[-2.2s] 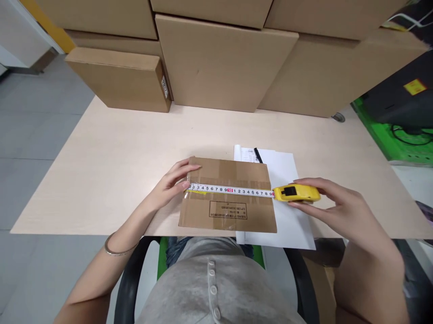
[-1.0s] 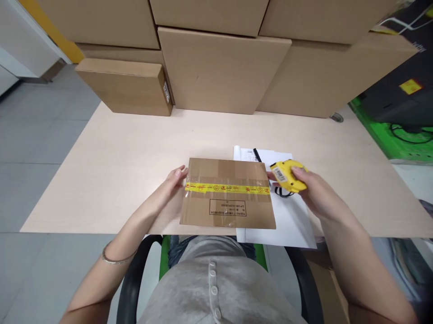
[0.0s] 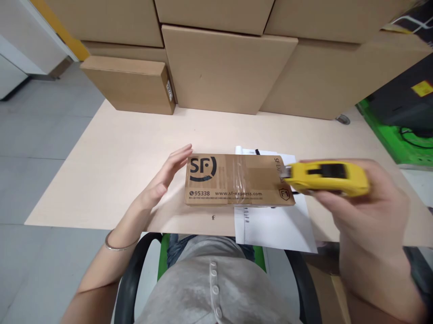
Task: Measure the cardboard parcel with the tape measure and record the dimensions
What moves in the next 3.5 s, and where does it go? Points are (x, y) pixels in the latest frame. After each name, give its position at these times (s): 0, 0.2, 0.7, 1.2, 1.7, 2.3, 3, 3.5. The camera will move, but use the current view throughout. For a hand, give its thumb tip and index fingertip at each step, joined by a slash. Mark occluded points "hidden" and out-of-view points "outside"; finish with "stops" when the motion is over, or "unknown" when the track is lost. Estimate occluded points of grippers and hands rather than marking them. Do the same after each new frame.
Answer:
small SF cardboard parcel with yellow tape: (238, 180) (238, 180) (238, 185) (240, 178) (240, 181) (237, 194) stops
yellow tape measure: (327, 178) (225, 171) (246, 168) (321, 169) (271, 168) (274, 145) (241, 135) (258, 142)
left hand: (161, 188)/(191, 154) (159, 161)/(200, 158) (188, 173)/(200, 161) (188, 174)/(200, 160) (186, 174)/(198, 160) (199, 227)/(203, 192) (212, 168)/(212, 129) (211, 169)/(220, 144)
right hand: (298, 189)/(311, 168) (217, 187)/(216, 156) (242, 181)/(237, 160) (311, 181)/(312, 161) (263, 180)/(265, 163) (258, 164)/(265, 136) (230, 149)/(233, 124) (249, 156)/(246, 139)

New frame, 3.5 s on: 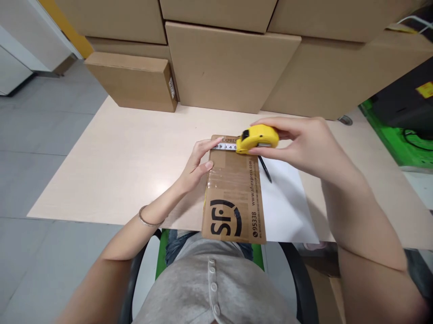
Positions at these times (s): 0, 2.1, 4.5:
yellow tape measure: (258, 139) (276, 157) (224, 191)
black pen: (265, 168) (265, 168) (295, 158)
left hand: (211, 165)/(220, 140) (182, 171)/(195, 164) unknown
right hand: (249, 152)/(246, 135) (274, 147)/(281, 154) (259, 162)/(271, 164)

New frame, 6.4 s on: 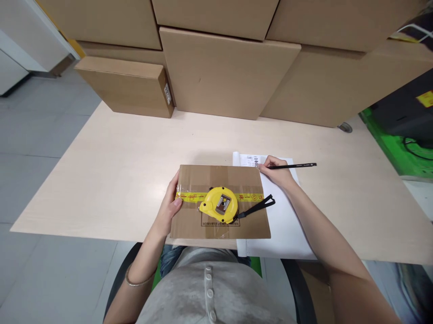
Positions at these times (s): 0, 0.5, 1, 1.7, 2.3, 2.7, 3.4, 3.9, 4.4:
black pen: (289, 167) (289, 166) (289, 167) (288, 165) (288, 164) (289, 164) (289, 163) (288, 165) (267, 156)
right hand: (256, 166)/(266, 170) (256, 166)/(266, 170) (255, 167)/(265, 171) (254, 166)/(264, 171) (253, 165)/(265, 171) (255, 165)/(265, 170) (256, 165)/(266, 170) (257, 166)/(265, 171) (260, 168)/(275, 179)

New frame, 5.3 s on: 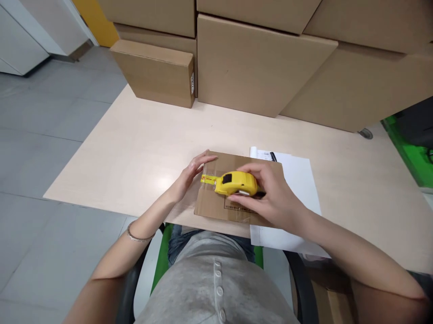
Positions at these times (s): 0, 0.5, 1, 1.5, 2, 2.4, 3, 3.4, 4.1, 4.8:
small SF cardboard parcel with yellow tape: (239, 191) (239, 192) (241, 190) (240, 189) (241, 189) (242, 193) (253, 180) (256, 177) (252, 180) (257, 175)
yellow tape measure: (237, 184) (218, 174) (256, 179) (310, 188) (272, 184) (231, 169) (356, 194) (382, 196) (256, 164) (342, 173)
left hand: (191, 162)/(213, 159) (200, 172)/(213, 161) (203, 175)/(213, 161) (201, 175)/(210, 160) (198, 174)/(208, 160) (201, 188)/(205, 152) (196, 168)/(200, 138) (200, 204)/(215, 155) (204, 163)/(216, 151) (204, 161)/(214, 151)
right hand: (229, 200)/(234, 176) (214, 186)/(207, 168) (254, 190)/(251, 170) (301, 197)/(301, 180) (267, 195)/(264, 178) (229, 180)/(229, 162) (341, 182)/(319, 171) (345, 198)/(371, 188) (251, 177)/(248, 161) (330, 186)/(330, 168)

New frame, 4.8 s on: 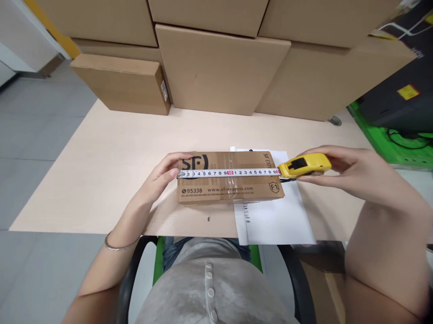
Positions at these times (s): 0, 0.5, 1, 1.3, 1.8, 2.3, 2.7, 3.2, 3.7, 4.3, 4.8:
small SF cardboard parcel with yellow tape: (229, 177) (228, 182) (228, 199) (226, 199) (227, 200) (229, 196) (232, 196) (231, 195) (227, 190) (218, 189) (218, 189)
yellow tape measure: (306, 166) (232, 164) (251, 136) (227, 125) (221, 146) (270, 149) (248, 149) (254, 127) (297, 143) (270, 169) (219, 187)
left hand: (176, 170)/(188, 158) (171, 173)/(187, 158) (200, 241)/(208, 226) (193, 190)/(194, 145) (209, 171)/(212, 148) (207, 153)/(212, 148) (206, 154)/(214, 147) (203, 258)/(206, 201) (173, 180)/(165, 157) (172, 173)/(171, 154) (189, 182)/(190, 159)
right hand: (297, 178)/(296, 161) (228, 182)/(228, 167) (242, 142)/(246, 127) (217, 134)/(224, 116) (215, 162)/(209, 137) (264, 162)/(261, 137) (240, 163)/(235, 140) (253, 116)/(242, 124) (294, 133)/(280, 139) (267, 157)/(262, 166) (215, 180)/(222, 176)

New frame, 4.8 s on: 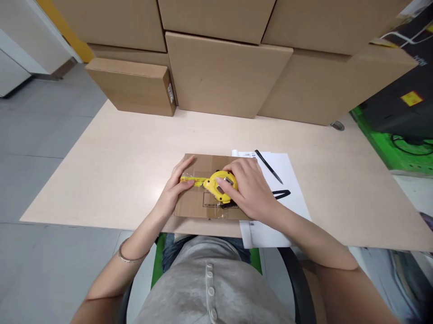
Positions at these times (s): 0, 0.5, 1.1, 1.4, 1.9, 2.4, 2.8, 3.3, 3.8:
black pen: (269, 167) (267, 164) (270, 175) (276, 161) (289, 164) (286, 163) stops
left hand: (192, 180)/(194, 158) (193, 179)/(194, 161) (192, 176)/(195, 158) (191, 174)/(195, 159) (188, 144)/(197, 140) (193, 149)/(201, 154) (192, 150)/(199, 156) stops
right hand: (217, 178)/(224, 174) (270, 174)/(279, 182) (265, 188)/(272, 197) (264, 175)/(270, 181) (254, 166)/(266, 166) stops

